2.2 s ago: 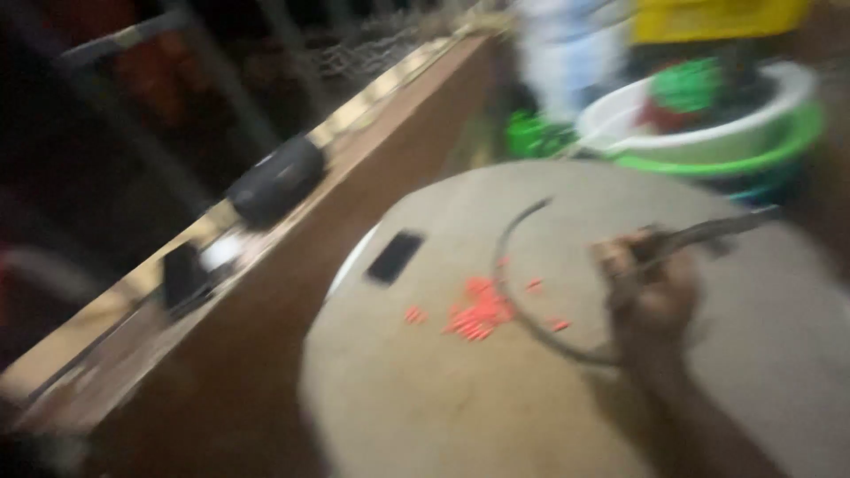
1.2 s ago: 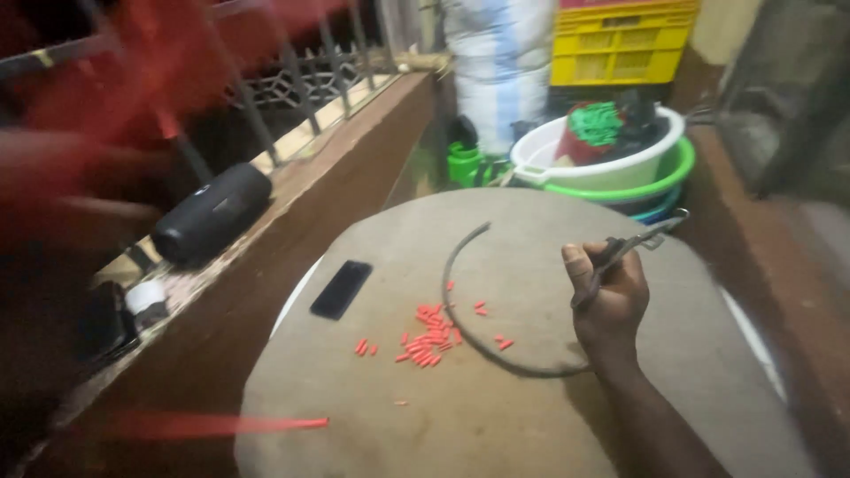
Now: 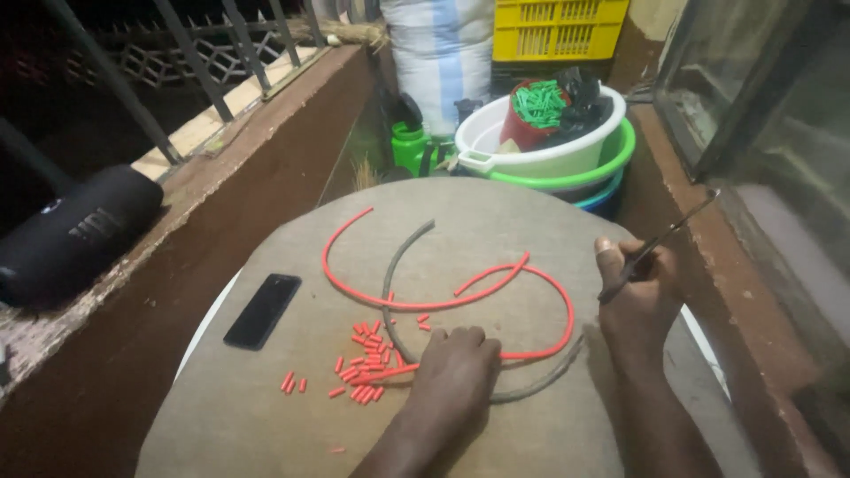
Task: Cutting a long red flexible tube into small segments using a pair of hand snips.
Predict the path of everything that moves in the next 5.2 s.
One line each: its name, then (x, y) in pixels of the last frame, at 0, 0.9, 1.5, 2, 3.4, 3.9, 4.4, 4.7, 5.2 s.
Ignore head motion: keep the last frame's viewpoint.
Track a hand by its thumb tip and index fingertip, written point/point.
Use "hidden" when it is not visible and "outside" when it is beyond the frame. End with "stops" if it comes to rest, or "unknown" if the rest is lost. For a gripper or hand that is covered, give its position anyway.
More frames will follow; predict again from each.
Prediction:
black-handled metal scissors: (651, 248) (583, 262) (578, 256) (590, 254) (355, 447) (356, 449) (359, 443) (350, 449) (352, 458)
long red flexible tube: (547, 351) (475, 390) (435, 394) (407, 444) (185, 457) (192, 456) (194, 444) (188, 443) (180, 446)
left hand: (467, 390)/(485, 377) (503, 320)/(491, 321) (515, 334)/(488, 331) (509, 379)/(493, 349) (286, 447)/(294, 437) (315, 446)/(334, 439) (321, 441)/(342, 442) (308, 442)/(330, 452) (312, 441)/(328, 462)
right hand: (606, 242)/(620, 250) (550, 261)/(573, 256) (548, 262)/(568, 257) (553, 259)/(570, 262) outside outside outside outside outside

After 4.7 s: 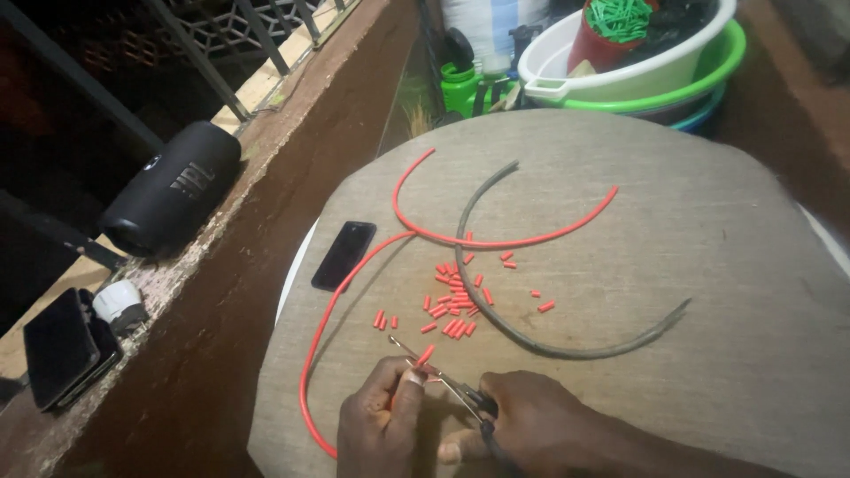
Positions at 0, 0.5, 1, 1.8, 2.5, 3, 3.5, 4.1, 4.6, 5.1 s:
long red flexible tube: (304, 377) (299, 379) (307, 370) (302, 377) (329, 365) (328, 362) (327, 368) (328, 357) (338, 352) (342, 351)
left hand: (412, 378)/(432, 388) (416, 376)/(432, 396) (417, 369)/(432, 396) (400, 379)/(431, 374) (418, 371)/(433, 378) (413, 372)/(431, 384) (416, 372)/(432, 395) (410, 365)/(426, 368) (403, 367)/(426, 355) (413, 375)/(436, 379)
right hand: (440, 454)/(490, 427) (439, 463)/(491, 437) (446, 439)/(491, 435) (447, 440)/(480, 423) (459, 454)/(492, 418) (441, 446)/(488, 428) (436, 459)/(483, 426) (441, 433)/(481, 417) (455, 439)/(492, 413) (445, 446)/(488, 424)

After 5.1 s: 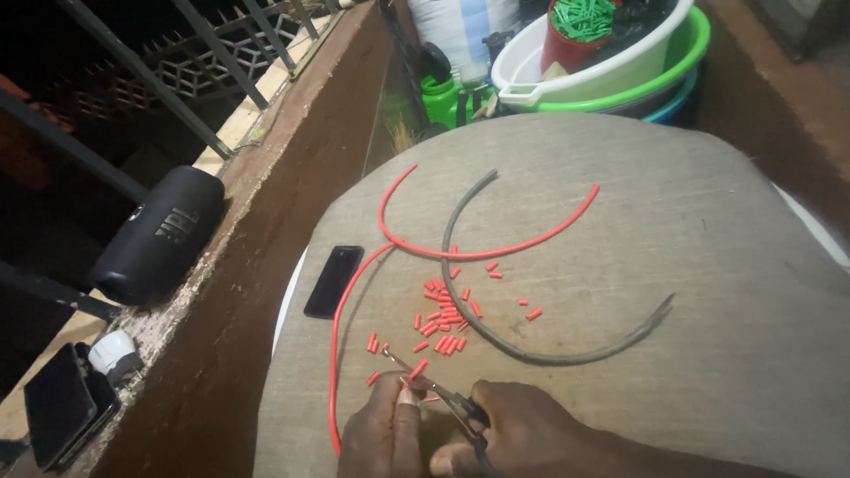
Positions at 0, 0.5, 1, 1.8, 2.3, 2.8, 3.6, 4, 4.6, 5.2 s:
long red flexible tube: (333, 377) (328, 389) (331, 376) (349, 366) (353, 361) (346, 366) (348, 363) (350, 363) (363, 351) (368, 355)
left hand: (405, 395)/(429, 397) (409, 401)/(419, 421) (403, 400)/(424, 393) (408, 394)/(430, 393) (412, 399)/(430, 408) (408, 402)/(421, 413) (403, 403)/(425, 424) (401, 406)/(422, 413) (395, 396)/(408, 406) (417, 400)/(434, 411)
right hand: (441, 465)/(485, 437) outside/(486, 439) (446, 445)/(491, 431) (453, 451)/(484, 421) (450, 466)/(487, 419) (447, 470)/(485, 426) (444, 457)/(487, 437) (440, 463)/(484, 433) (458, 462)/(500, 423) (468, 456)/(493, 429)

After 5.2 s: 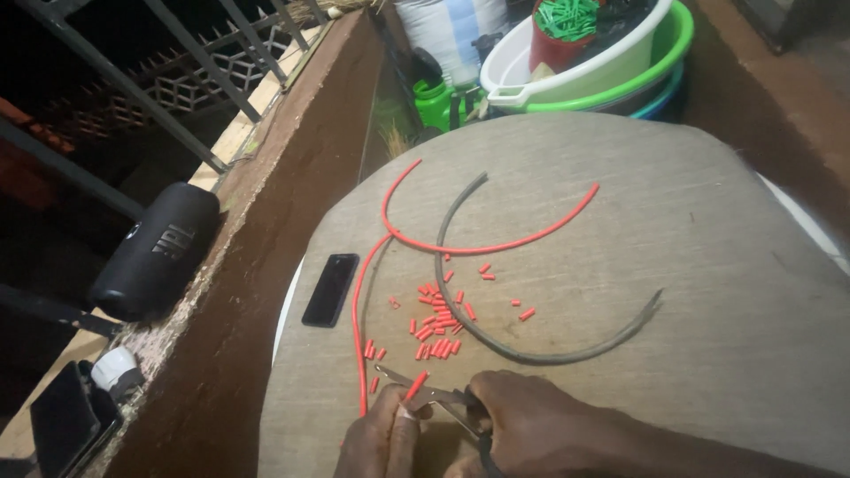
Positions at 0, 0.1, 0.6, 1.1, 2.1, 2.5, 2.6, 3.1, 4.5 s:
black-handled metal scissors: (444, 398) (440, 402) (437, 411) (437, 410) (442, 395) (440, 403) (441, 406) (435, 409) (446, 374)
long red flexible tube: (360, 361) (357, 361) (358, 363) (355, 360) (367, 347) (370, 345) (369, 347) (366, 359) (367, 342)
left hand: (409, 403)/(427, 413) (407, 402)/(426, 412) (412, 416)/(440, 406) (404, 406)/(431, 425) (409, 396)/(428, 412) (401, 403)/(426, 409) (400, 404)/(424, 411) (395, 416)/(420, 427) (385, 393)/(397, 374)
right hand: (460, 456)/(485, 429) (461, 449)/(486, 430) (444, 467)/(475, 435) (438, 453)/(479, 440) (461, 457)/(485, 429) (451, 458)/(486, 442) (462, 460)/(485, 440) (443, 471)/(479, 437) (441, 448)/(483, 413)

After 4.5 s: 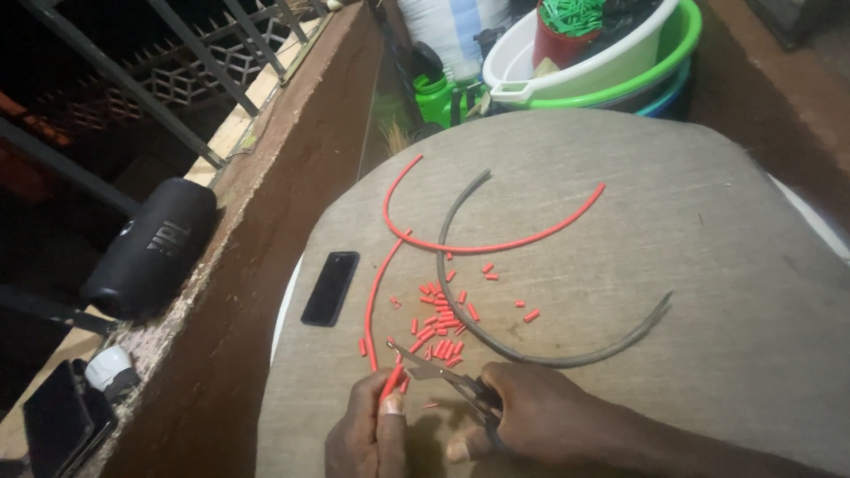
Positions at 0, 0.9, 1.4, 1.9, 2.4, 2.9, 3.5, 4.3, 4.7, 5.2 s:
black-handled metal scissors: (452, 380) (444, 412) (448, 409) (444, 416) (461, 375) (452, 389) (451, 402) (447, 405) (445, 409) (454, 385)
long red flexible tube: (371, 345) (374, 349) (371, 362) (368, 358) (389, 335) (379, 344) (382, 348) (373, 356) (372, 357) (370, 350)
left hand: (389, 398)/(401, 378) (406, 403)/(425, 415) (411, 420)/(424, 429) (408, 410)/(431, 425) (404, 402)/(425, 373) (398, 394)/(418, 387) (413, 401)/(434, 403) (407, 409)/(431, 422) (405, 410)/(433, 421) (395, 416)/(415, 392)
right hand: (447, 457)/(490, 420) (442, 477)/(487, 450) outside/(486, 446) (448, 465)/(482, 450) (450, 442)/(495, 418) (458, 472)/(492, 434) (466, 474)/(496, 445) (447, 473)/(489, 441) (444, 467)/(483, 441) (444, 459)/(481, 422)

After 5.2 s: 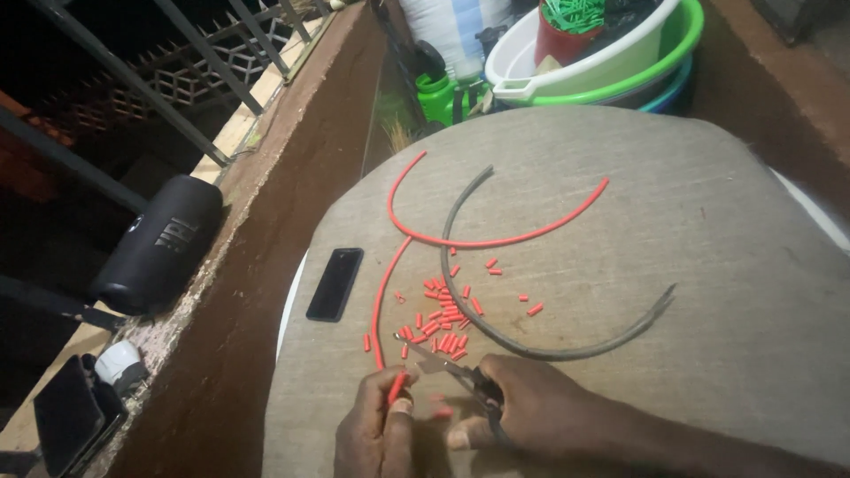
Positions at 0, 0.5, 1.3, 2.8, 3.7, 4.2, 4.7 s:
black-handled metal scissors: (458, 373) (458, 378) (447, 399) (458, 379) (452, 395) stops
left hand: (400, 404)/(419, 381) (397, 391)/(416, 387) (406, 393)/(430, 397) (415, 389)/(433, 367) (419, 393)/(445, 395) (417, 411)/(443, 387) (418, 392)/(443, 412)
right hand: (448, 445)/(484, 410) (457, 459)/(496, 418) (446, 454)/(493, 437) (453, 463)/(492, 419) (458, 475)/(493, 423) outside/(489, 424) (446, 458)/(496, 428)

